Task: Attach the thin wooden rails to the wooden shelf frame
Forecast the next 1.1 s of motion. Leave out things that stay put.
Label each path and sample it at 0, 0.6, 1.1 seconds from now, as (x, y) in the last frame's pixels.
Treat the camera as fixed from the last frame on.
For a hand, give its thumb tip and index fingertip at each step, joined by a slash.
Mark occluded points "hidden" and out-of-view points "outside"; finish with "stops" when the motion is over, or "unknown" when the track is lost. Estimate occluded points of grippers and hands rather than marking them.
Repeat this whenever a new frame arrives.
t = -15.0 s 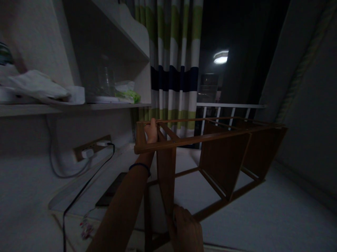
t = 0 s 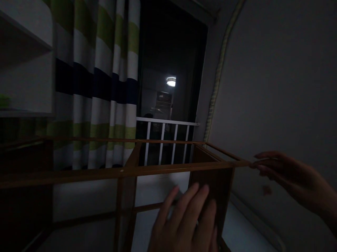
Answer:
wooden shelf frame: (126, 193) (126, 201) (126, 201)
right hand: (260, 168)/(256, 159) (235, 160)/(235, 162) (233, 161)/(233, 162)

